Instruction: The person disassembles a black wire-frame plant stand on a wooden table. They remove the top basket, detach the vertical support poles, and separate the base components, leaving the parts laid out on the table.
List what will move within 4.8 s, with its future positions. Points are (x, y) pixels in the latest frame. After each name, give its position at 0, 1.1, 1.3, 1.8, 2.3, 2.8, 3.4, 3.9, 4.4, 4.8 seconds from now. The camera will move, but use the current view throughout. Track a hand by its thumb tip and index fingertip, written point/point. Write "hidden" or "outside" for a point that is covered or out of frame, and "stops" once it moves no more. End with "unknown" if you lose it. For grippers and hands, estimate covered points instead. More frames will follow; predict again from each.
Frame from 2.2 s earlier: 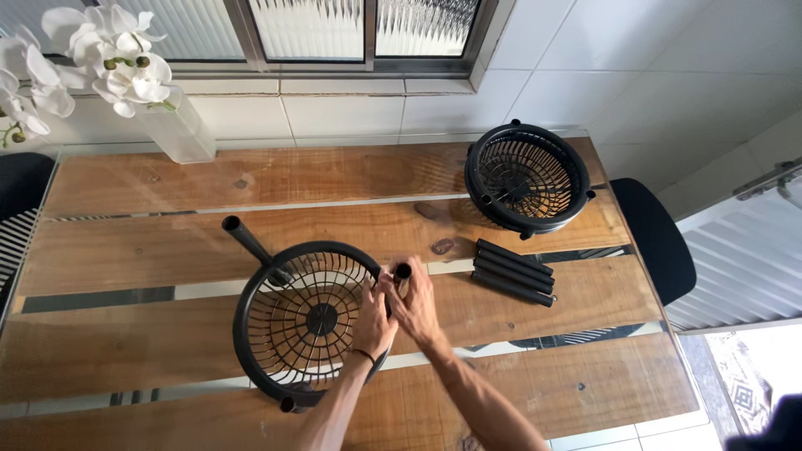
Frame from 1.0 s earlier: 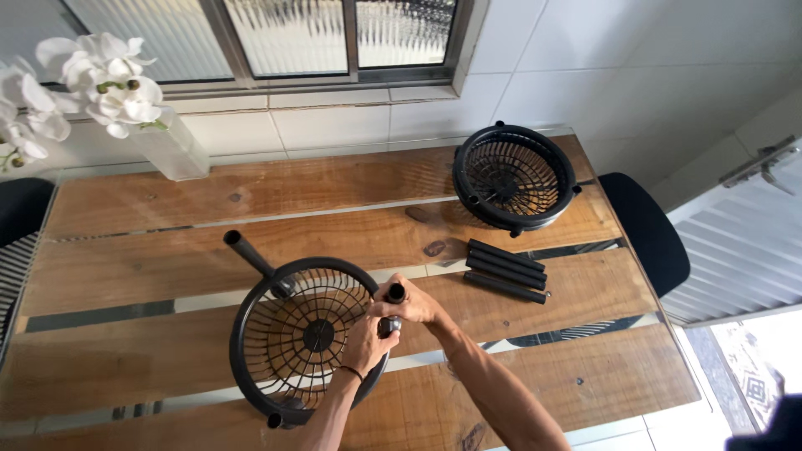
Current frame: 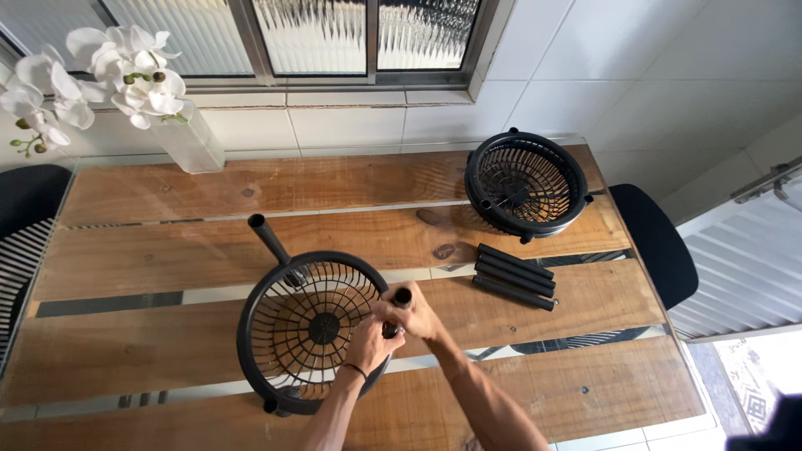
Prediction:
black round basket with feet: (320, 330) (313, 309) stops
black round basket: (528, 182) (528, 182) (528, 182) (528, 182) (528, 182) (528, 182) (522, 175) (521, 179) (521, 188) (486, 168)
black support pole: (397, 311) (518, 312) (521, 306) (516, 290) (513, 308) (520, 226) (507, 198) (503, 203) (519, 193) (476, 194)
black support pole: (514, 293) (514, 293) (514, 293) (516, 283) (512, 300) (521, 219) (509, 193) (508, 197) (523, 188) (484, 185)
left hand: (403, 333)/(392, 321) (477, 308)/(473, 276) (488, 308)/(488, 273) (477, 292)/(485, 273) (488, 313)/(497, 290) (500, 229)/(493, 202) (489, 202)/(474, 207) (476, 195)/(462, 200) (466, 205)/(457, 211) (433, 195)/(431, 198)
right hand: (378, 303)/(382, 314) (499, 314)/(496, 292) (499, 306)/(499, 284) (505, 295)/(509, 276) (515, 312)/(520, 286) (544, 242)/(550, 228) (520, 214)/(530, 196) (513, 219)/(524, 198) (540, 200)/(544, 185) (526, 279)/(532, 253)

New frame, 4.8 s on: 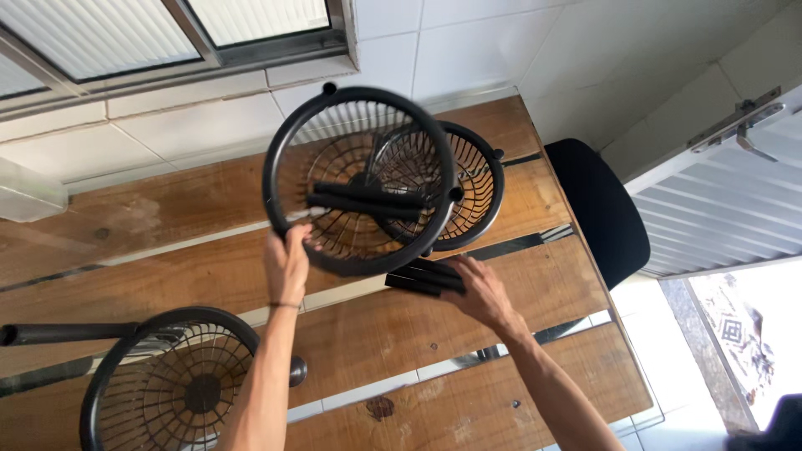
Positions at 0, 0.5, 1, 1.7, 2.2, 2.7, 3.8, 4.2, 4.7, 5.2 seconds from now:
black round basket with feet: (186, 392) (186, 392) (186, 392) (186, 392) (186, 392) (186, 392) (211, 397) (220, 380) (220, 376) (198, 361)
black round basket: (360, 180) (287, 260) (288, 269) (349, 190) (436, 172) (432, 186) (394, 243) stops
black support pole: (363, 208) (297, 294) (298, 300) (349, 224) (424, 200) (419, 215) hidden hidden hidden hidden
black support pole: (370, 195) (302, 279) (304, 284) (356, 213) (432, 189) (427, 205) hidden hidden hidden hidden
bunch of three black poles: (429, 278) (429, 301) (433, 197) (406, 199) hidden hidden hidden hidden hidden hidden
black support pole: (69, 333) (69, 333) (69, 333) (69, 333) (69, 333) (69, 333) (102, 326) (239, 294) (267, 305) (271, 378)
short black flared foot: hidden hidden hidden hidden hidden hidden (140, 371) (235, 352) (260, 349) (264, 410)
short black flared foot: hidden hidden hidden hidden hidden hidden outside (131, 402) (139, 370) (175, 303)
left hand: (300, 226)/(304, 225) (226, 322)/(231, 318) (225, 329)/(230, 323) (294, 232)/(294, 238) (379, 193)/(360, 200) (384, 213)/(359, 216) outside outside outside/(258, 444) (219, 437)/(211, 405)
right hand: (447, 297)/(452, 263) (443, 317)/(440, 289) (453, 219)/(453, 190) (443, 207)/(450, 175) (508, 197)/(505, 185) (496, 213)/(509, 202) (278, 400)/(264, 388) outside (304, 409)/(282, 391) (282, 426)/(280, 409)

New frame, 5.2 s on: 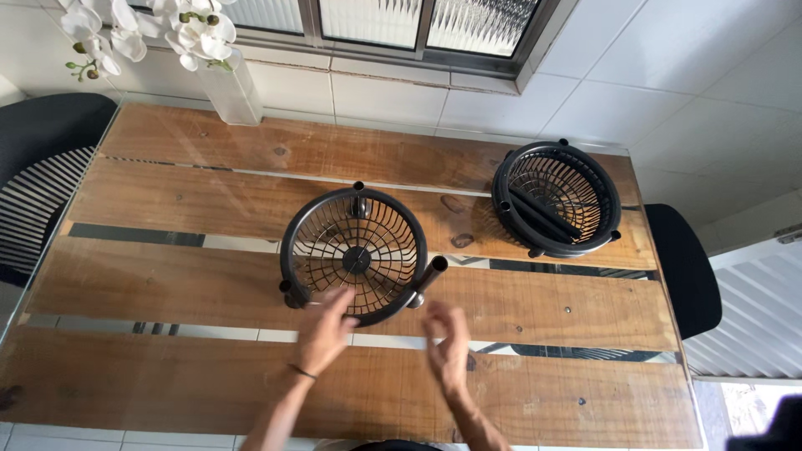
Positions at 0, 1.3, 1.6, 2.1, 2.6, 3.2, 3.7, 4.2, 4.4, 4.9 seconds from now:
black round basket with feet: (355, 256) (392, 257) (393, 255) (390, 254) (389, 249) (384, 248) (377, 258) stops
black support pole: (427, 276) (403, 239) (399, 242) (397, 236) (390, 244) (396, 238) (473, 245) (577, 230) (581, 206) (535, 205)
short black flared foot: (414, 298) (384, 336) (379, 338) (380, 332) (380, 335) (383, 333) (378, 338) hidden hidden hidden
short black flared foot: (358, 205) hidden hidden hidden hidden hidden (435, 240) (441, 237) stops
left hand: (349, 320)/(352, 293) (404, 300)/(386, 283) (401, 307)/(384, 291) (403, 297)/(384, 284) (397, 305)/(386, 285) (403, 301)/(380, 288) (391, 322)/(370, 303) (400, 329)/(396, 301) (483, 284)/(477, 248) (526, 236)/(527, 226)
right hand: (423, 315)/(428, 300) (386, 219)/(395, 249) (379, 231)/(399, 253) (374, 228)/(384, 251) (365, 250)/(383, 262) (375, 222)/(384, 246) (465, 247)/(466, 234) (570, 234)/(578, 220) (577, 217)/(589, 199) (545, 215)/(547, 202)

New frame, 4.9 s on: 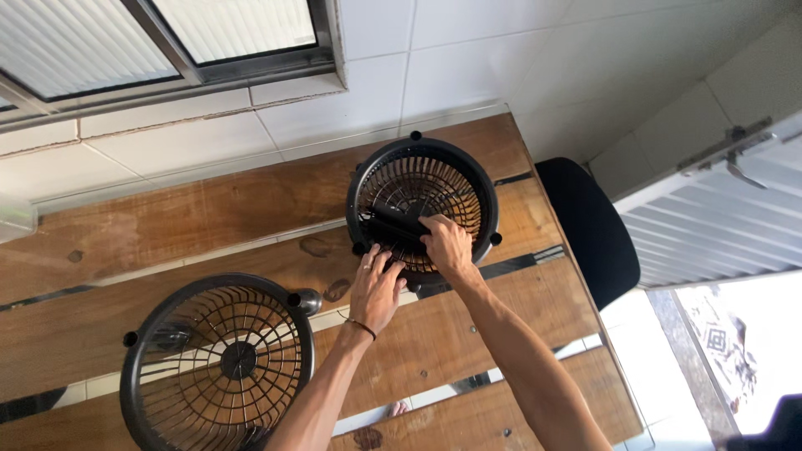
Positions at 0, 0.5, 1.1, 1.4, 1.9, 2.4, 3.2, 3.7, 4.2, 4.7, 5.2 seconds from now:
black round basket with feet: (223, 363) (223, 363) (223, 363) (223, 363) (239, 364) (199, 391) (162, 450) (155, 450) (158, 425) (141, 417) (147, 422)
black support pole: (411, 225) (406, 225) (438, 211) stops
short black flared foot: (307, 302) (307, 302) (307, 302) (307, 302) (314, 302) (277, 335) (246, 378) (242, 365) (250, 336) (228, 325) (253, 347)
left hand: (402, 278)/(401, 264) (397, 280)/(397, 266) (357, 348)/(337, 314) (319, 403)/(273, 376) outside/(257, 430) outside outside/(138, 443) outside outside/(96, 447) outside outside
right hand: (424, 237)/(423, 218) (422, 242)/(418, 220) (416, 277)/(410, 266) (378, 374)/(371, 369) (337, 431)/(325, 412) outside/(266, 442) outside outside outside outside outside

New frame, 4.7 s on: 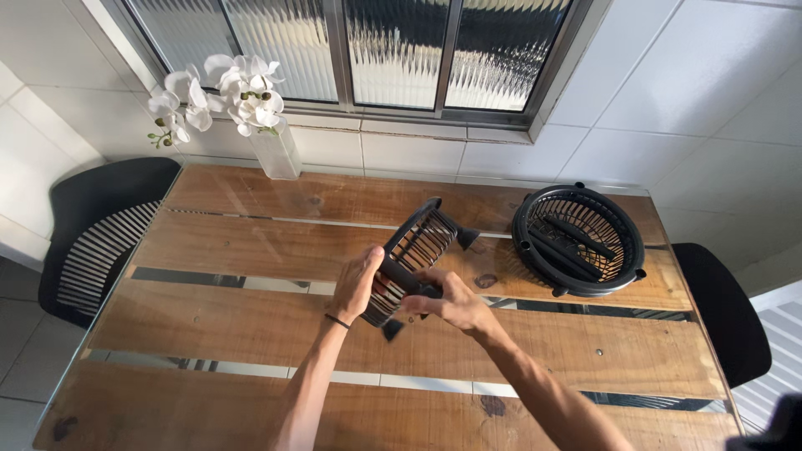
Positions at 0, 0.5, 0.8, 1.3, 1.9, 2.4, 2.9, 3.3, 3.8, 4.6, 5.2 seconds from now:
black round basket with feet: (406, 264) (412, 267) (413, 267) (361, 280) (384, 269) (386, 278) (381, 295) (388, 310) (376, 274) (387, 283) (383, 287)
short black flared foot: (414, 283) (410, 290) (407, 288) (439, 272) (436, 283) (470, 303) (464, 322) stops
short black flared foot: (461, 234) (475, 252) (470, 253) (404, 252) (431, 230) (427, 219) (417, 230) (414, 249) (416, 286) (406, 286) (404, 286)
left hand: (376, 246)/(390, 263) (378, 243)/(383, 264) (372, 247)/(381, 268) (328, 240)/(337, 262) (348, 263)/(357, 276) (348, 309)/(360, 297) (347, 352)/(357, 320) (368, 367)/(368, 323) (381, 285)/(380, 268) (370, 267)/(363, 275) (370, 264)/(363, 278)
right hand: (407, 306)/(403, 291) (402, 312)/(399, 306) (400, 312)/(402, 303) (439, 297)/(451, 289) (427, 298)/(430, 282) (466, 314)/(473, 300) (480, 315)/(480, 287) (428, 242)/(422, 231) (417, 291)/(406, 282) (400, 302)/(398, 300) (399, 300)/(399, 304)

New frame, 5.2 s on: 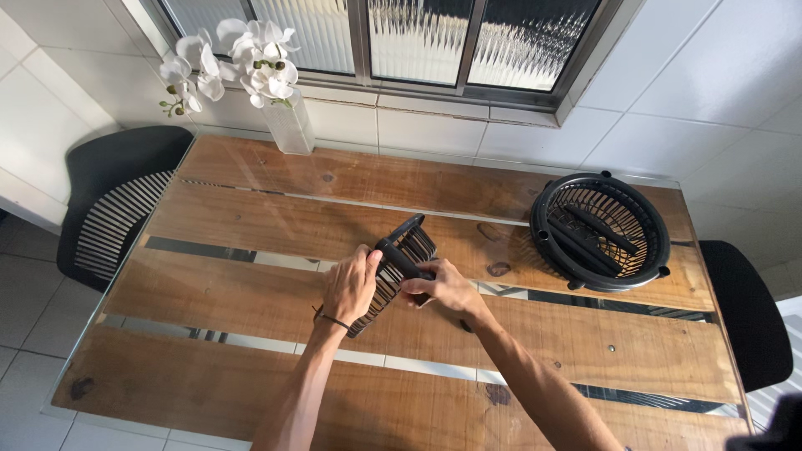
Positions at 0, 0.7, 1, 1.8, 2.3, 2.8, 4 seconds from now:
black round basket with feet: (390, 274) (395, 269) (389, 269) (382, 265) (382, 263) (378, 258) (398, 263)
short black flared foot: (412, 274) (421, 275) (417, 276) (415, 271) (424, 264) (434, 267) (494, 301)
left hand: (377, 251)/(370, 264) (378, 250)/(372, 264) (378, 248)/(372, 259) (373, 243)/(367, 259) (377, 243)/(370, 258) (373, 246)/(367, 259) (364, 292)/(370, 294)
right hand: (406, 289)/(406, 293) (411, 295)/(411, 285) (416, 292)/(421, 261) (412, 290)/(418, 269) (422, 284)/(416, 281) (426, 292)/(423, 277) (513, 289)/(511, 273)

